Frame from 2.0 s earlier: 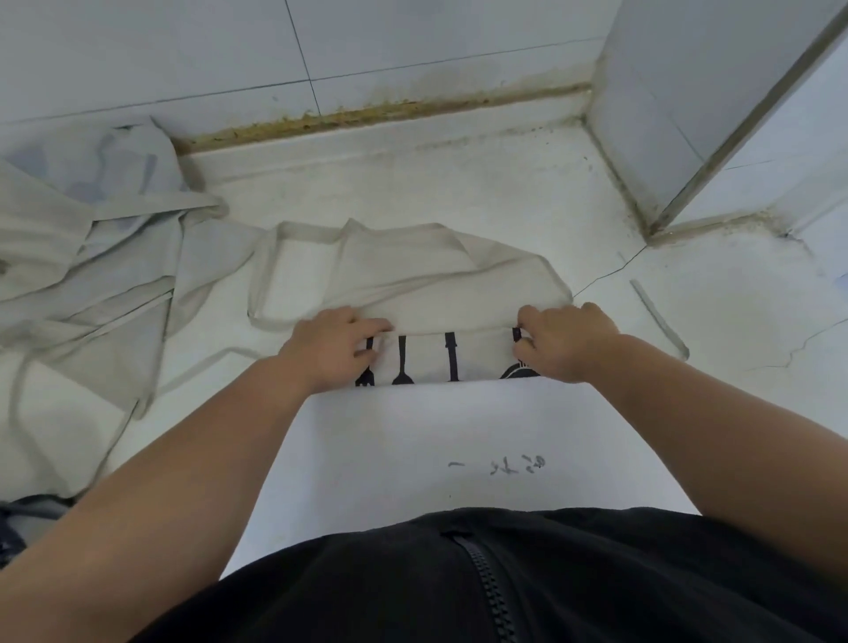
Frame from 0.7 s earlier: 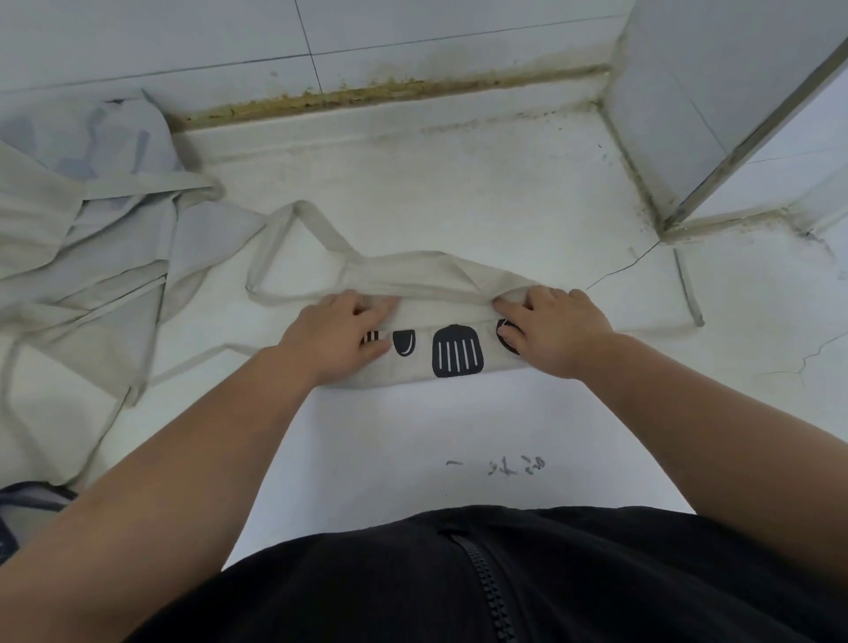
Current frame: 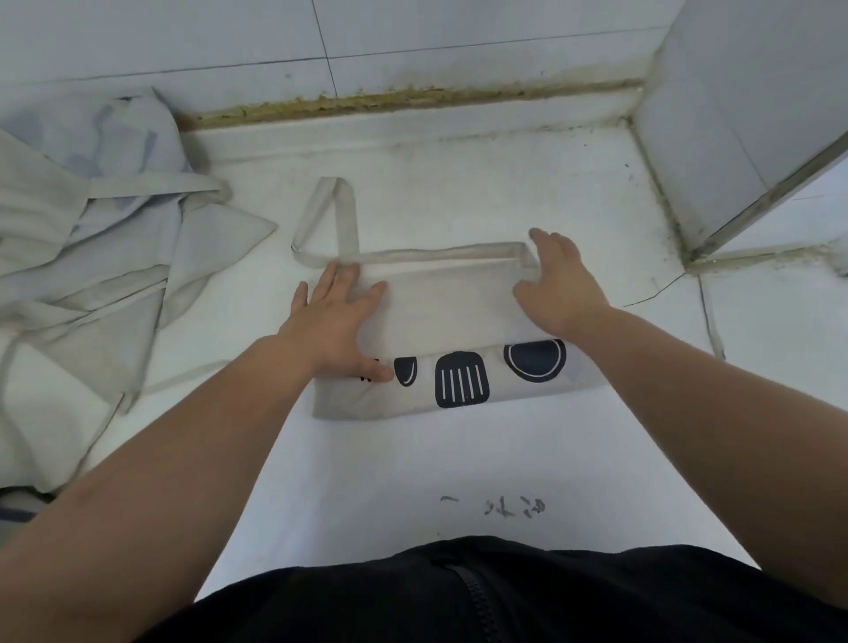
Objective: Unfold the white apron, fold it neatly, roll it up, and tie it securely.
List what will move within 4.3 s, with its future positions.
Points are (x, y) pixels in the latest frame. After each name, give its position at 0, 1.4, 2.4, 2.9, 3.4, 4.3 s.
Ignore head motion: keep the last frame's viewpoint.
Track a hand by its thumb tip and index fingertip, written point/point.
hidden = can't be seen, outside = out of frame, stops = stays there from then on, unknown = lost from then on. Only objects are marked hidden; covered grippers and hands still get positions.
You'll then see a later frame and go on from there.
white apron with black utensil print: (448, 339) (437, 336) (432, 360) (439, 364) (424, 359) (447, 348)
left hand: (391, 372)/(382, 275) (373, 344)/(358, 349) (391, 349)/(362, 373) (380, 350)/(342, 279) (332, 357)/(257, 335) (411, 348)/(388, 329)
right hand: (526, 281)/(534, 228) (498, 344)/(519, 346) (478, 342)/(507, 349) (496, 311)/(526, 249) (467, 338)/(476, 333) (439, 350)/(467, 327)

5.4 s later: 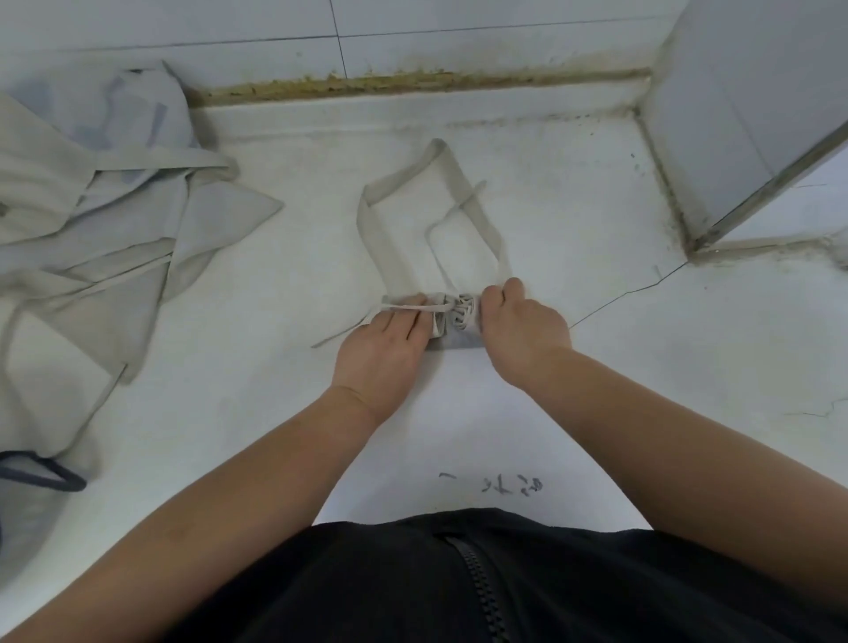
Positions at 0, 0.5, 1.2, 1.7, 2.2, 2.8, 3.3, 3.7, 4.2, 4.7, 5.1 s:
white apron with black utensil print: (454, 321) (453, 323) (455, 328) (440, 332) (447, 329) (450, 333) (444, 334) (446, 329) (453, 325) (449, 329) (447, 329)
left hand: (403, 340)/(417, 318) (440, 323)/(439, 312) (435, 291)/(438, 299) (430, 295)/(434, 302) (428, 279)/(433, 289) (437, 300)/(449, 304) (433, 297)/(446, 318) (431, 299)/(441, 299) (418, 311)/(427, 313) (393, 307)/(400, 314) (394, 307)/(399, 316)
right hand: (503, 329)/(496, 293) (478, 332)/(461, 303) (459, 290)/(467, 318) (448, 299)/(458, 315) (454, 282)/(448, 310) (439, 301)/(440, 327) (423, 301)/(443, 324) (448, 305)/(435, 280) (484, 293)/(495, 287) (512, 307)/(532, 250) (487, 314)/(500, 317)

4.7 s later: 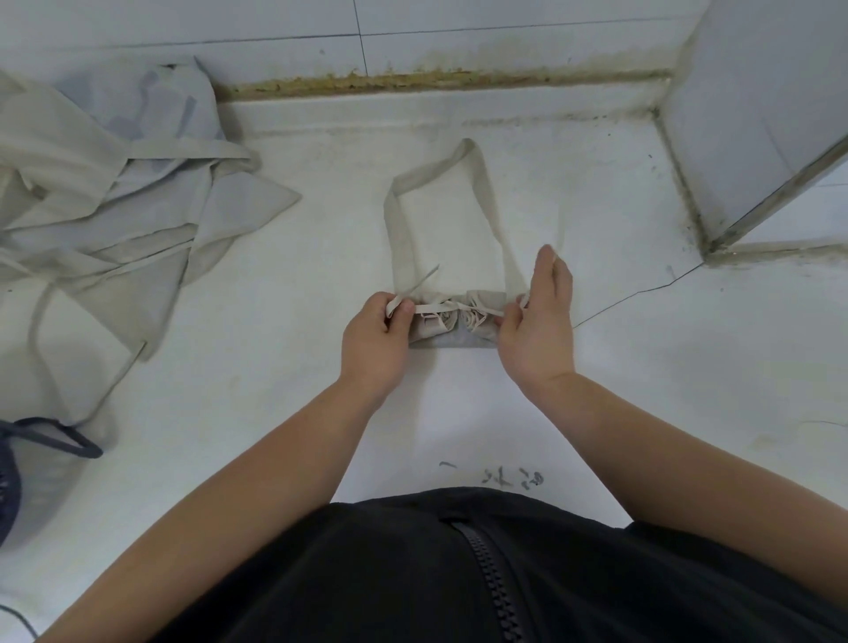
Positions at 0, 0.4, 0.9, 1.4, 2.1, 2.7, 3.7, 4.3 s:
white apron with black utensil print: (456, 321) (454, 321) (459, 322) (454, 322) (452, 323) (447, 301) (453, 295) (447, 289)
left hand: (402, 297)/(408, 305) (402, 297)/(407, 307) (446, 308)/(440, 310) (428, 300)/(423, 306) (405, 304)/(381, 318) (379, 286)/(385, 290) (433, 287)/(411, 296) (434, 284)/(416, 323)
right hand: (520, 302)/(542, 245) (494, 307)/(508, 312) (475, 310)/(480, 305) (476, 304)/(481, 326) (513, 296)/(504, 286) (491, 316)/(493, 322) (466, 301)/(497, 322) (463, 279)/(475, 260)

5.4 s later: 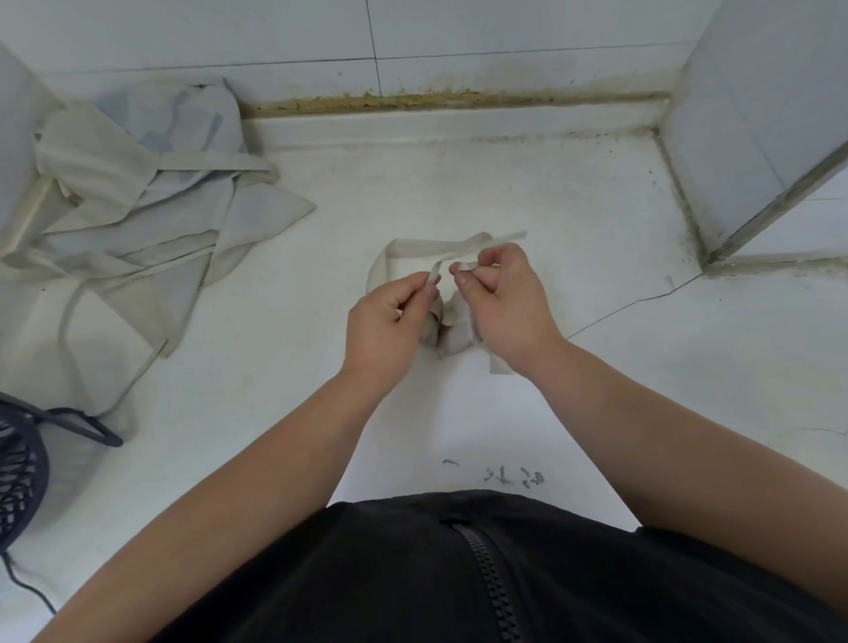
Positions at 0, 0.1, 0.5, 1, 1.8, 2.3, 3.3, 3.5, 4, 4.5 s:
left hand: (427, 285)/(444, 282) (427, 285)/(444, 297) (417, 281)/(435, 281) (422, 290)/(438, 283) (432, 285)/(448, 295) (440, 281)/(461, 280) (402, 307)/(412, 302) (379, 309)/(390, 297) (382, 296)/(405, 295) (375, 300)/(391, 304)
right hand: (457, 265)/(470, 271) (454, 268)/(457, 271) (448, 276)/(433, 229) (435, 287)/(446, 213) (445, 264)/(429, 276) (448, 283)/(443, 286) (492, 295)/(493, 304) (506, 292)/(512, 299) (464, 276)/(498, 323) (454, 283)/(458, 311)

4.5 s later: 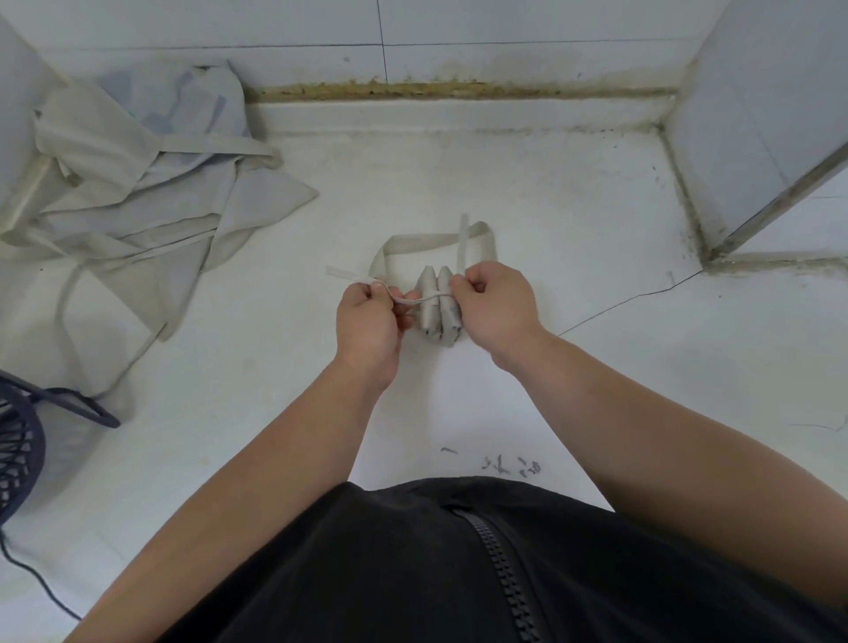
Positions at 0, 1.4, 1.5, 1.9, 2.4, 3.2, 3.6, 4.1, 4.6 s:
white apron with black utensil print: (440, 305) (441, 304) (440, 309) (451, 321) (450, 322) (459, 334) (466, 337) (453, 319) (441, 321)
left hand: (377, 286)/(394, 290) (423, 272)/(435, 288) (424, 274)/(438, 287) (442, 291)/(448, 279) (437, 287)/(425, 271) (429, 290)/(435, 288) (447, 293)/(446, 300) (420, 299)/(411, 306) (407, 306)/(401, 313)
right hand: (458, 271)/(460, 299) (443, 269)/(445, 290) (442, 278)/(441, 288) (447, 280)/(448, 289) (448, 285)/(444, 290) (448, 286)/(447, 303) (469, 294)/(475, 303) (476, 282)/(494, 311) (465, 282)/(463, 294)

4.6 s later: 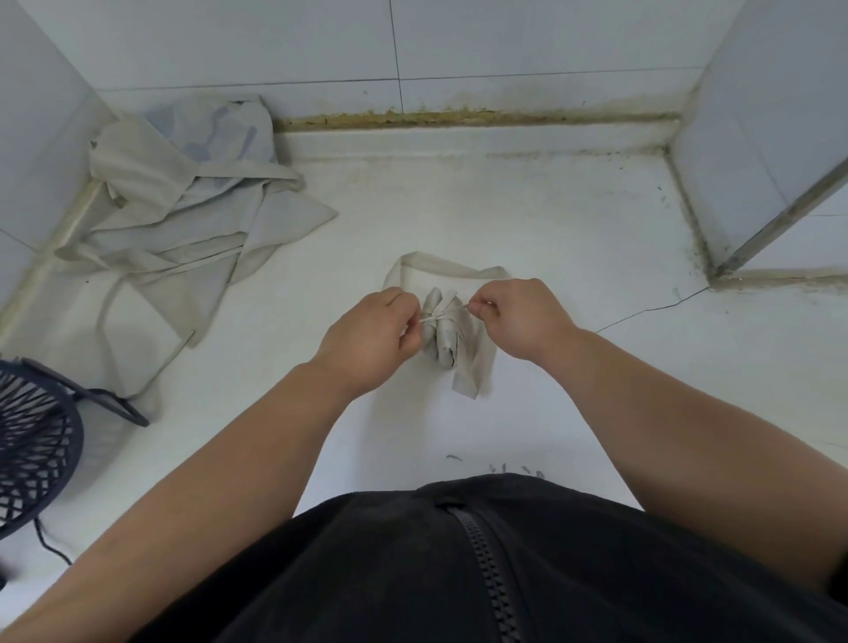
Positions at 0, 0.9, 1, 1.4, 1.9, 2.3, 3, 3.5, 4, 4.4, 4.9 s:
white apron with black utensil print: (448, 333) (458, 304) (465, 324) (517, 430) (481, 532) (687, 607) outside hidden hidden hidden hidden
left hand: (415, 318)/(409, 325) (435, 321)/(454, 324) (439, 344)/(456, 344) (518, 381)/(535, 399) (532, 469)/(555, 516) outside unknown
right hand: (472, 296)/(470, 307) (466, 390)/(480, 359) (507, 358)/(523, 386) (590, 419)/(585, 408) (835, 503)/(804, 566) outside unknown

